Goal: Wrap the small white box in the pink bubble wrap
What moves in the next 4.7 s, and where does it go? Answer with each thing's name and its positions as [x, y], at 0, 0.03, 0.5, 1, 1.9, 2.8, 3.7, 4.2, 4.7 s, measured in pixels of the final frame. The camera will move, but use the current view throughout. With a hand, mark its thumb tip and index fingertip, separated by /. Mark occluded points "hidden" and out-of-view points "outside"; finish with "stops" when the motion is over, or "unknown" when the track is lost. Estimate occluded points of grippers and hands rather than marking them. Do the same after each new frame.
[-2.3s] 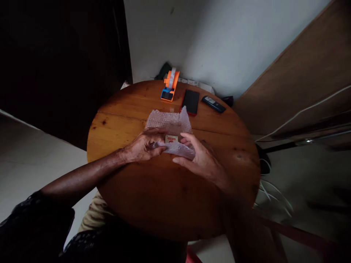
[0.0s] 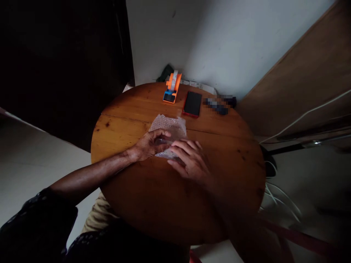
pink bubble wrap sheet: [170, 137] [170, 137] [165, 137] [165, 136] [168, 136] [173, 137] [178, 141] [173, 138] [172, 137]
left hand: [171, 147]/[171, 138] [170, 147]/[170, 138] [146, 143]/[144, 136] [157, 147]/[147, 145] [162, 142]/[161, 139] [170, 148]/[172, 146] [174, 150]/[175, 147] [175, 150]/[178, 144] [175, 145]/[172, 134]
right hand: [170, 158]/[168, 151] [170, 158]/[168, 151] [166, 156]/[162, 146] [163, 154]/[162, 148] [161, 154]/[162, 150] [178, 149]/[171, 145] [187, 142]/[187, 133] [178, 139]/[177, 131] [174, 154]/[168, 133]

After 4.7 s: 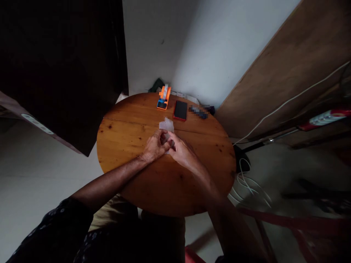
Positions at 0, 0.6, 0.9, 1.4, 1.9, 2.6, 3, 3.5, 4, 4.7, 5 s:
pink bubble wrap sheet: [167, 135] [169, 137] [170, 135] [171, 135] [170, 143] [169, 148] [168, 142] [166, 142] [167, 144] stops
left hand: [171, 141]/[167, 133] [168, 145]/[170, 134] [168, 145]/[173, 139] [168, 145]/[172, 137] [166, 145]/[166, 132] [164, 151]/[168, 143] [169, 146]/[169, 139] [169, 142]/[168, 138] [170, 143]/[170, 137] [169, 140]/[168, 138] [173, 138]/[170, 138]
right hand: [170, 149]/[164, 132] [171, 133]/[173, 130] [167, 134]/[168, 132] [170, 134]/[168, 133] [173, 143]/[170, 143] [171, 149]/[168, 143] [171, 137]/[170, 144] [167, 142]/[167, 138] [168, 142]/[167, 138] [170, 140]/[167, 139] [170, 138]/[168, 134]

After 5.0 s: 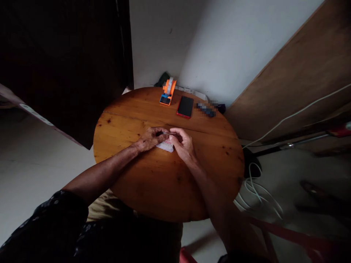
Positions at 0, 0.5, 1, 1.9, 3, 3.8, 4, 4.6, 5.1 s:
left hand: [172, 136]/[170, 136] [167, 134]/[169, 134] [165, 132]/[167, 133] [165, 132]/[166, 132] [164, 135]/[164, 128] [164, 136]/[164, 129] [165, 138]/[165, 130] [171, 143]/[170, 134] [173, 146]/[171, 133]
right hand: [170, 135]/[168, 131] [171, 137]/[165, 136] [166, 143]/[163, 138] [166, 144]/[163, 137] [166, 144]/[164, 135] [173, 140]/[171, 136] [172, 140]/[170, 138] [179, 133]/[176, 135] [182, 128]/[180, 126]

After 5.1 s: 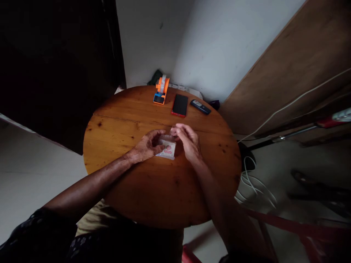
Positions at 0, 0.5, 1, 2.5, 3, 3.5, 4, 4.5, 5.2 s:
small white box with red logo: [167, 149] [168, 149] [172, 153] [171, 154] stops
pink bubble wrap sheet: [167, 147] [168, 147] [173, 148] [169, 145] [168, 149] [169, 148] [171, 141] stops
left hand: [169, 149]/[166, 134] [170, 150]/[167, 134] [170, 157]/[171, 141] [166, 147]/[168, 136] [162, 142]/[167, 131] [163, 144]/[169, 132] [161, 135]/[156, 124] [158, 142]/[160, 130] [156, 143]/[160, 128]
right hand: [177, 129]/[176, 127] [172, 136]/[173, 126] [178, 131]/[180, 124] [179, 134]/[181, 131] [171, 140]/[173, 142] [173, 138]/[173, 142] [182, 132]/[183, 137] [181, 132]/[181, 135] [186, 133]/[184, 131]

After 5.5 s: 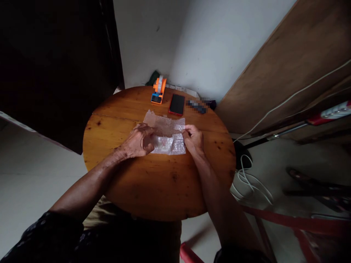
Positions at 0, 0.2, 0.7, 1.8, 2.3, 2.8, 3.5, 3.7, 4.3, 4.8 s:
small white box with red logo: [164, 144] [164, 144] [164, 144] [164, 144] [164, 144] [163, 140] [194, 132] stops
pink bubble wrap sheet: [165, 134] [165, 134] [162, 146] [158, 141] stops
left hand: [151, 146]/[161, 134] [150, 148]/[159, 145] [157, 178]/[172, 175] [162, 155]/[159, 131] [162, 153]/[159, 130] [162, 151]/[160, 129] [161, 150]/[158, 128] [161, 150]/[159, 130] [159, 151]/[157, 129] [157, 148]/[154, 128]
right hand: [183, 130]/[181, 128] [183, 130]/[182, 128] [182, 131]/[182, 127] [175, 136]/[170, 132] [174, 135]/[169, 129] [164, 146]/[161, 132] [187, 130]/[187, 122] [171, 138]/[166, 127] [166, 141]/[163, 133] [171, 138]/[166, 131]

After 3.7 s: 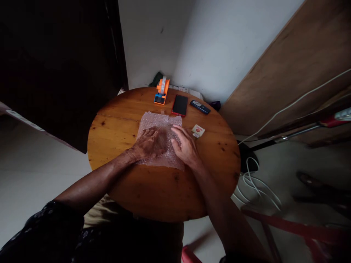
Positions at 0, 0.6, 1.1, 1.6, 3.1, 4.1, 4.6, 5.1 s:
small white box with red logo: [198, 131] [198, 131] [198, 131] [198, 131] [169, 135] [164, 139] stops
left hand: [163, 151]/[161, 130] [161, 151]/[160, 130] [160, 149]/[157, 129] [159, 149]/[156, 129] [157, 146]/[161, 124] [153, 143]/[160, 129] [152, 138]/[159, 130] [152, 139]/[159, 133]
right hand: [174, 139]/[168, 128] [168, 142]/[166, 134] [173, 139]/[169, 132] [171, 141]/[167, 132] [171, 142]/[170, 128] [168, 147]/[165, 131] stops

